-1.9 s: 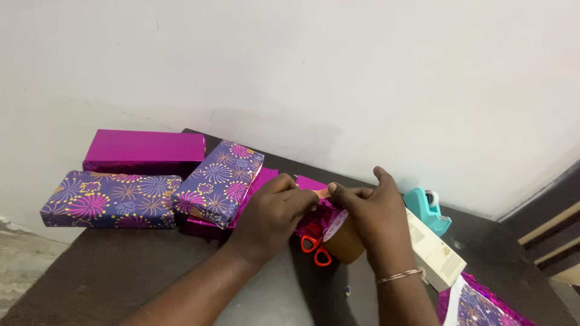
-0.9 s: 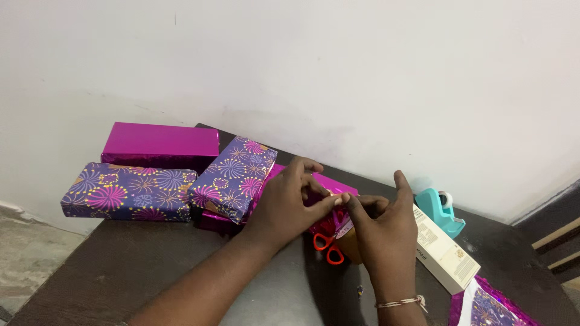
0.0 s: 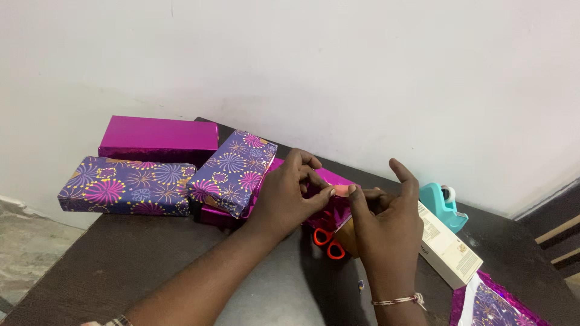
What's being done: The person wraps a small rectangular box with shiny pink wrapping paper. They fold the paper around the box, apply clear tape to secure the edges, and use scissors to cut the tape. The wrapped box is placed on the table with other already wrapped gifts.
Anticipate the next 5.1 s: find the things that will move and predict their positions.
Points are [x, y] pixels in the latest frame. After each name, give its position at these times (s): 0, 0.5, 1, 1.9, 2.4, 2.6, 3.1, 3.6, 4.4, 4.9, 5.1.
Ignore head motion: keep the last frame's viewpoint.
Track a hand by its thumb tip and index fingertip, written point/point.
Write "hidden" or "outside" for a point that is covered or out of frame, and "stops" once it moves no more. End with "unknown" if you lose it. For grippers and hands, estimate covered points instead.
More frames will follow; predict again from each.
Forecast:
small box in shiny pink wrapping paper: [330, 207] [331, 206] [330, 209] [331, 214] [325, 211] [327, 210] [327, 210] [329, 205] [326, 205] [332, 197] [339, 194]
roll of brown packing tape: [348, 235] [348, 235] [348, 235] [348, 235] [348, 235] [348, 235] [348, 235] [348, 235] [348, 235] [372, 222] [377, 254]
left hand: [331, 191]/[315, 167] [330, 191]/[315, 169] [328, 192]/[316, 170] [334, 190]/[320, 167] [332, 188]/[316, 154] [331, 190]/[319, 153] [318, 188]/[326, 176] [328, 196]/[320, 190] [326, 193]/[322, 183] [331, 190]/[328, 161] [333, 187]/[328, 164]
right hand: [352, 188]/[393, 167] [368, 190]/[395, 176] [349, 199]/[359, 203] [345, 208]/[358, 194] [337, 215]/[348, 199] [336, 211]/[346, 199] [336, 210]/[346, 200] [340, 204]/[349, 191] [353, 206]/[359, 183] [350, 211]/[360, 177] [359, 211]/[370, 175]

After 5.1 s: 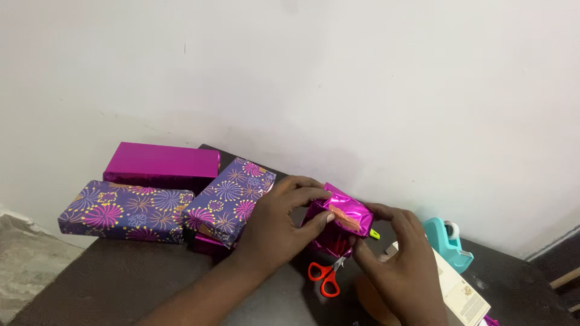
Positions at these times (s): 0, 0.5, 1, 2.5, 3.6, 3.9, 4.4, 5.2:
small box in shiny pink wrapping paper: [338, 224] [340, 238] [341, 235] [340, 230] [338, 233] [336, 235] [335, 236] [325, 237]
roll of brown packing tape: [373, 292] [381, 299] [384, 304] [424, 300] [420, 306] stops
left hand: [331, 217]/[327, 194] [315, 200]/[326, 179] [304, 226]/[346, 201] [321, 228]/[324, 203] [337, 242]/[346, 208] [331, 247]/[335, 216] [335, 234]/[328, 219] [317, 211]/[313, 191]
right hand: [359, 243]/[370, 206] [381, 215]/[372, 208] [377, 216]/[363, 220] [349, 224]/[362, 208] [366, 230]/[366, 233] [356, 230]/[358, 236] [342, 225]/[353, 210] [358, 216]/[370, 202]

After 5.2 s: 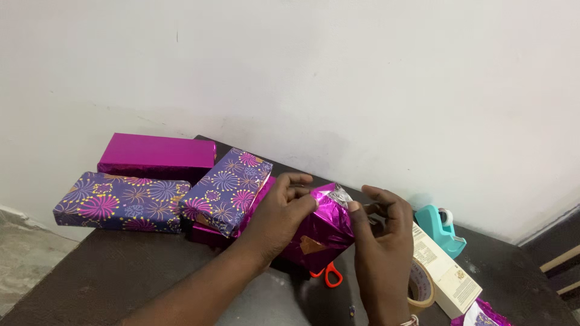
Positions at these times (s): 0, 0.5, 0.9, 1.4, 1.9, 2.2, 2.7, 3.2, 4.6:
small box in shiny pink wrapping paper: [322, 228] [324, 212] [285, 235] [245, 295] outside outside outside outside outside
left hand: [313, 202]/[310, 183] [306, 187]/[317, 183] [255, 213]/[269, 197] [216, 264]/[232, 247] outside outside outside outside outside
right hand: [354, 206]/[365, 193] [389, 208]/[383, 194] [300, 251]/[337, 215] [258, 313]/[292, 261] outside outside outside outside outside

